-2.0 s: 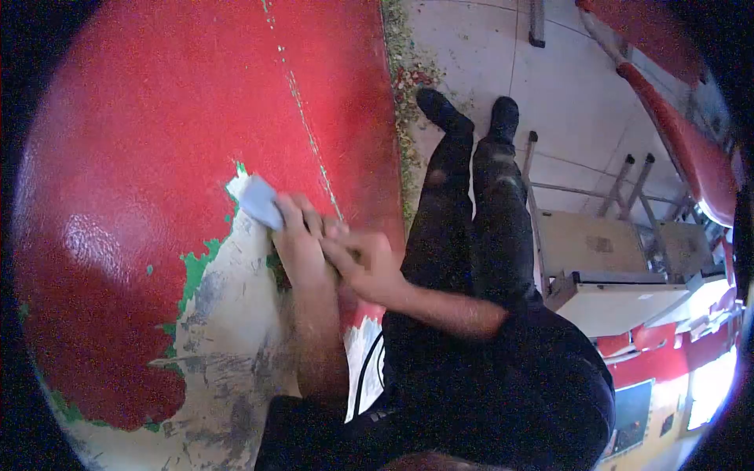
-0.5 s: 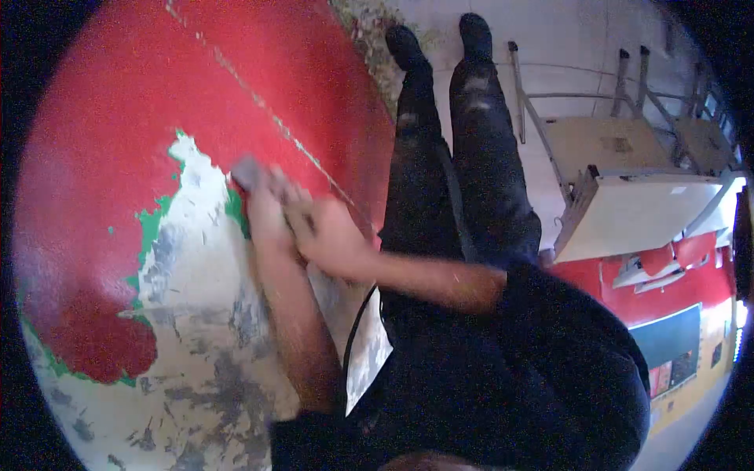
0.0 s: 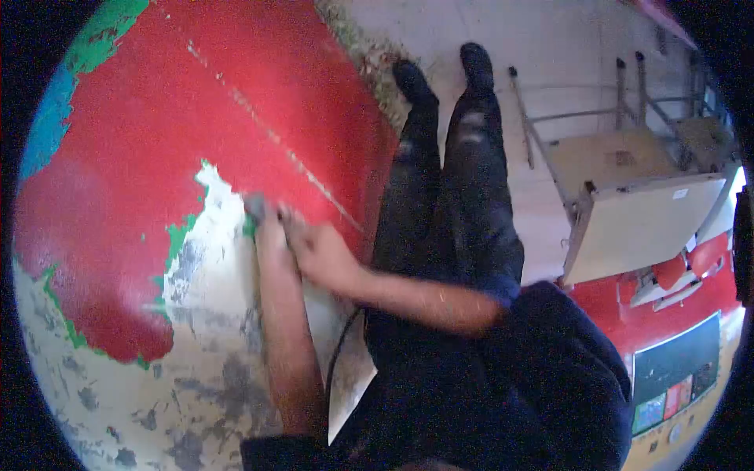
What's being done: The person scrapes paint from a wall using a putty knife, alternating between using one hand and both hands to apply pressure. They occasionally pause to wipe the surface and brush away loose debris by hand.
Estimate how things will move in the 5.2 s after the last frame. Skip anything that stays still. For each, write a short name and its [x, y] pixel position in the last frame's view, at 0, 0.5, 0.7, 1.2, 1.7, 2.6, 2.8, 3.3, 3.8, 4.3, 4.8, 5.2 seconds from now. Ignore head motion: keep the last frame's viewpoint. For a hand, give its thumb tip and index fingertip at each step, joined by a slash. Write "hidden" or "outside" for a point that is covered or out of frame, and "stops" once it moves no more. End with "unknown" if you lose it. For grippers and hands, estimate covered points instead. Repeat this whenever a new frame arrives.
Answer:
putty knife: [258, 208] [265, 218] [252, 193] [274, 199] [253, 194] [279, 210] [265, 204] [254, 215] [240, 194] [251, 175] [262, 199] [252, 181]
right hand: [294, 240]/[292, 242] [296, 231]/[291, 229] [293, 226]/[284, 224] [318, 223]/[308, 210] [307, 193]/[286, 181] [328, 195]/[308, 192] [320, 194]/[298, 187] [300, 237]/[290, 224] [291, 233]/[282, 220] [291, 207]/[285, 198] [304, 234]/[300, 227] [293, 220]/[291, 212]

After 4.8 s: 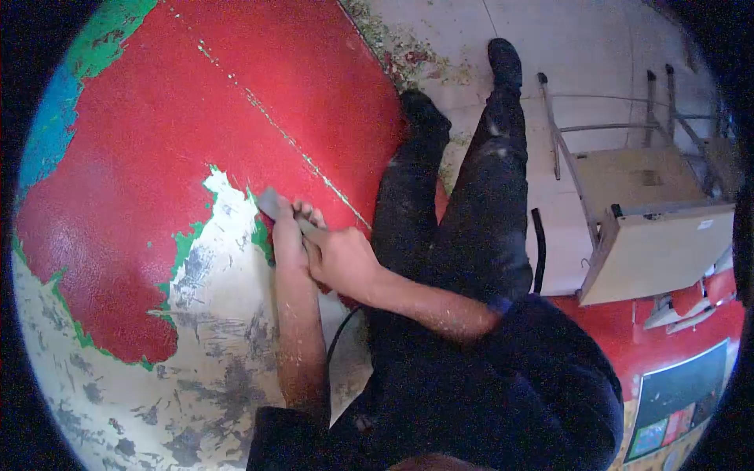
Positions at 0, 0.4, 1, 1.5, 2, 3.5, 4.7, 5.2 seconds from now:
putty knife: [271, 205] [261, 186] [254, 185] [268, 213] [268, 208] [268, 213] [256, 193] [264, 191]
left hand: [278, 193]/[296, 205] [270, 187]/[283, 199] [265, 179]/[282, 191] [275, 202]/[291, 212] [273, 191]/[287, 203] [275, 202]/[290, 210] [261, 186]/[287, 184] [265, 179]/[286, 188]
right hand: [312, 244]/[309, 235] [302, 228]/[301, 219] [304, 229]/[298, 216] [315, 246]/[314, 241] [309, 242]/[303, 230] [310, 236]/[306, 231] [305, 226]/[295, 214] [303, 216]/[308, 221]

